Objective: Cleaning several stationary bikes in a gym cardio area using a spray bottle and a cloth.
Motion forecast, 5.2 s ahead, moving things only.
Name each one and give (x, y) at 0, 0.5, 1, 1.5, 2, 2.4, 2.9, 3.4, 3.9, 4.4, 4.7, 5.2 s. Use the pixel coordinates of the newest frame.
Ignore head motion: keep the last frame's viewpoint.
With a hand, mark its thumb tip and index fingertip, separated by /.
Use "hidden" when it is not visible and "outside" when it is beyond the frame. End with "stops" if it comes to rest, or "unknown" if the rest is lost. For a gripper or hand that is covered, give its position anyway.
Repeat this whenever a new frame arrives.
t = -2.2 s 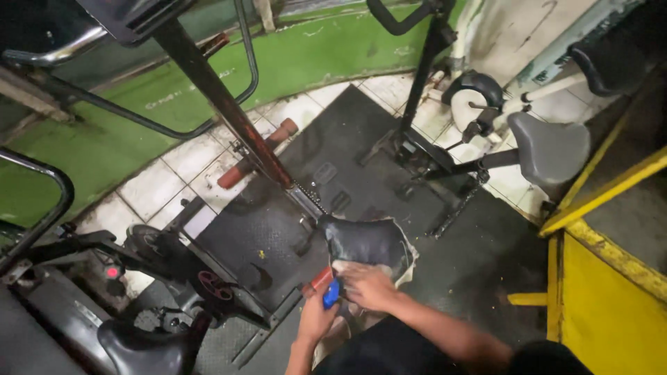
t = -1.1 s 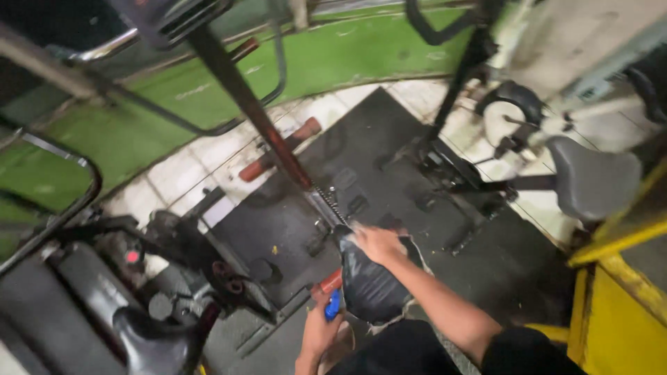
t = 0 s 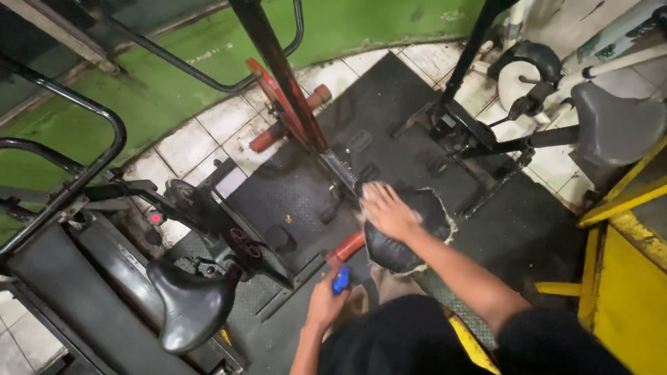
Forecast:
spray bottle with blue nozzle: (340, 284) (323, 298) (339, 284) (342, 281) (345, 275) (344, 302) (352, 305) (420, 315) (415, 318) (357, 295) (322, 282) (334, 266)
beige cloth: (381, 208) (382, 240) (432, 228) (367, 186) (410, 260) (382, 260) (477, 285) (568, 350) (492, 305) (432, 245) (416, 251) (414, 242)
left hand: (348, 290)/(341, 268) (331, 304)/(325, 283) (347, 289)/(342, 267) (354, 279)/(342, 270) (352, 282)/(348, 259) (351, 310)/(348, 289) (360, 314)/(356, 290) (428, 324)/(425, 299) (426, 327)/(420, 302) (371, 298)/(367, 276) (332, 290)/(338, 272) (345, 274)/(344, 258)
right hand: (370, 217)/(363, 198) (365, 257)/(361, 244) (415, 232)/(416, 211) (353, 183)/(360, 183) (405, 277)/(395, 257) (366, 272)/(364, 268) (470, 292)/(462, 284) (612, 318)/(559, 291) (517, 288)/(485, 282) (410, 242)/(446, 226) (394, 245)/(417, 230) (392, 238)/(410, 221)

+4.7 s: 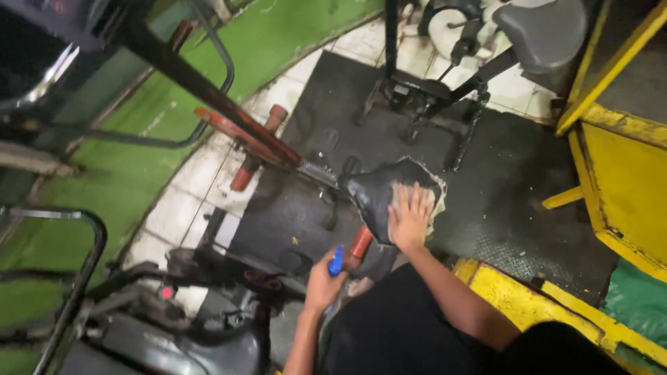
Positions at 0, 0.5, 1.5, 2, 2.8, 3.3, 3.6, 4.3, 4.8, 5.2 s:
spray bottle with blue nozzle: (336, 267) (342, 250) (323, 247) (373, 239) (365, 243) (330, 263) (336, 257) (320, 275) (341, 258) (347, 250)
beige cloth: (411, 204) (405, 197) (400, 205) (407, 185) (395, 215) (369, 178) (372, 167) (352, 187) (374, 218) (407, 196)
left hand: (347, 270)/(347, 251) (355, 252)/(348, 240) (334, 248)/(332, 233) (380, 246)/(367, 213) (376, 247)/(365, 222) (342, 262)/(329, 239) (347, 258)/(336, 242) (334, 268)/(323, 257) (347, 262)/(340, 248) (352, 256)/(347, 242)
right hand: (389, 208)/(403, 185) (384, 203)/(394, 180) (389, 222)/(385, 204) (398, 183)/(406, 167) (384, 230)/(386, 207) (356, 173)/(368, 178) (359, 179)/(364, 167) (340, 207)/(334, 197) (368, 241)/(361, 232) (390, 222)/(393, 191)

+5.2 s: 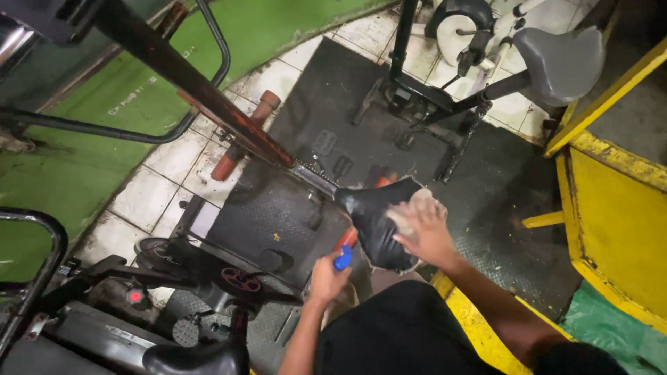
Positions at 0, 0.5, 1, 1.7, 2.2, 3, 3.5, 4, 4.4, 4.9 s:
spray bottle with blue nozzle: (342, 261) (327, 274) (324, 256) (334, 273) (329, 259) (316, 264) (324, 273) (342, 271) (342, 266) (329, 273)
beige cloth: (416, 211) (328, 202) (414, 198) (405, 185) (392, 208) (348, 183) (375, 236) (363, 224) (390, 232) (343, 183)
left hand: (348, 268)/(343, 253) (336, 279)/(324, 266) (329, 263)/(326, 253) (342, 280)/(333, 264) (338, 268)/(332, 252) (323, 268)/(320, 258) (330, 281)/(329, 269) (350, 270)/(347, 251) (349, 273)/(342, 256) (339, 276)/(334, 265)
right hand: (394, 237)/(401, 204) (317, 202)/(320, 195) (402, 212)/(402, 192) (400, 187)/(410, 172) (378, 222)/(385, 198) (343, 194)/(342, 176) (373, 249)/(359, 234) (358, 253)/(351, 243) (388, 250)/(374, 227) (337, 184)/(343, 180)

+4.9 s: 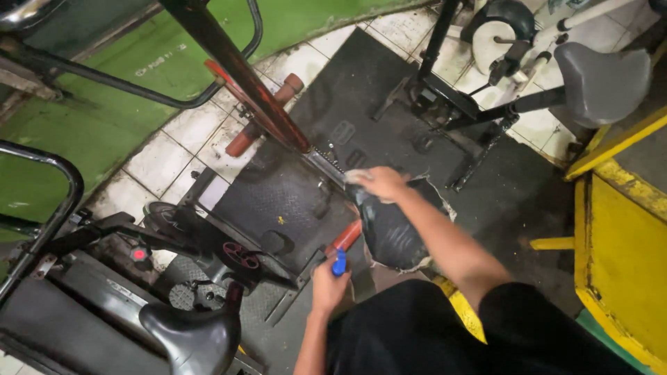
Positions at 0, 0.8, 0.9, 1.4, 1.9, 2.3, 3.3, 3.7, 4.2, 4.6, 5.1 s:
spray bottle with blue nozzle: (339, 267) (330, 287) (327, 285) (323, 283) (335, 280) (340, 282) (286, 258) (229, 261) (254, 259) (276, 253) (305, 225)
beige cloth: (362, 178) (424, 214) (426, 181) (386, 249) (375, 261) (399, 272) (309, 234) (287, 246) (321, 233) (332, 231) (361, 200)
left hand: (348, 271)/(344, 260) (338, 291)/(336, 278) (334, 290)/(333, 280) (330, 290)/(330, 281) (352, 283)/(345, 274) (355, 277)/(354, 265) (302, 246)/(295, 239) (253, 253)/(246, 248) (245, 226)/(231, 219) (270, 219)/(261, 220) (332, 225)/(327, 208)
right hand: (355, 179)/(362, 175) (418, 222)/(423, 204) (426, 187)/(429, 187) (379, 267)/(373, 254) (403, 246)/(379, 238) (440, 230)/(391, 242) (346, 235)/(330, 226) (318, 259)/(310, 255) (379, 215)/(347, 217) (374, 208)/(338, 219) (388, 180)/(357, 185)

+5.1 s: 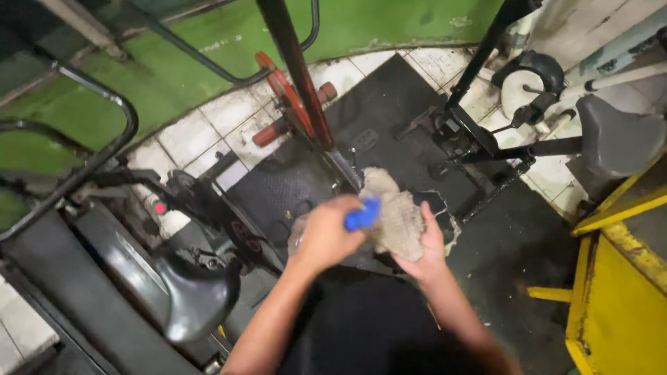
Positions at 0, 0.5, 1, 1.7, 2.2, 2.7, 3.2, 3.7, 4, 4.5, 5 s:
spray bottle with blue nozzle: (344, 225) (288, 138) (248, 158) (233, 11) (252, 7) (247, 88) (229, 59) (215, 68) (215, 66) (242, 60) (238, 53)
beige cloth: (394, 216) (371, 129) outside (365, 37) (387, 70) outside (326, 40) outside outside outside outside
left hand: (368, 231)/(367, 215) (313, 133)/(306, 135) (269, 146)/(266, 140) outside outside (245, 47)/(247, 37) (232, 26)/(241, 17) (227, 42)/(238, 34) (223, 39)/(232, 27) (261, 30)/(248, 17) (254, 25)/(246, 10)
right hand: (423, 203)/(393, 201) (395, 126)/(381, 115) outside (378, 27)/(377, 17) (402, 67)/(398, 57) outside (340, 25)/(341, 2) outside outside outside outside

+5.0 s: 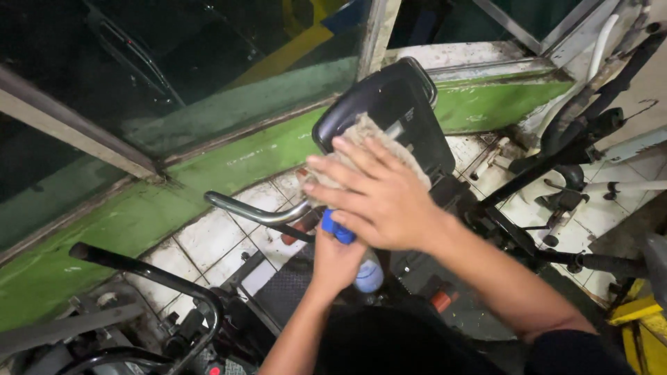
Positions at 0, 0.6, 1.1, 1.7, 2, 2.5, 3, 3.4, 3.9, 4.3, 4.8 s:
spray bottle with blue nozzle: (357, 255) (349, 247) (350, 245) (344, 250) (323, 246) (300, 256) (308, 257) (307, 253) (310, 257) (317, 256) (312, 268)
beige cloth: (365, 158) (356, 135) (354, 88) (403, 93) (339, 146) (376, 76) (414, 166) (399, 130) (443, 255) (387, 184) (389, 204)
left hand: (374, 228)/(363, 210) (373, 225)/(360, 218) (375, 227)/(362, 220) (365, 226)/(359, 209) (320, 223)/(318, 215) (301, 225)/(299, 212) (313, 229)/(314, 210) (315, 229)/(316, 211) (323, 234)/(323, 216) (328, 235)/(330, 217) (319, 240)/(318, 221)
right hand: (335, 212)/(307, 181) (371, 166)/(351, 125) (358, 86)/(354, 57) (402, 86)/(398, 50) (316, 195)/(304, 159) (381, 83)/(390, 52) (414, 190)/(417, 149) (402, 158)/(406, 120) (419, 257)/(419, 227) (351, 209)/(342, 175) (367, 238)/(363, 217)

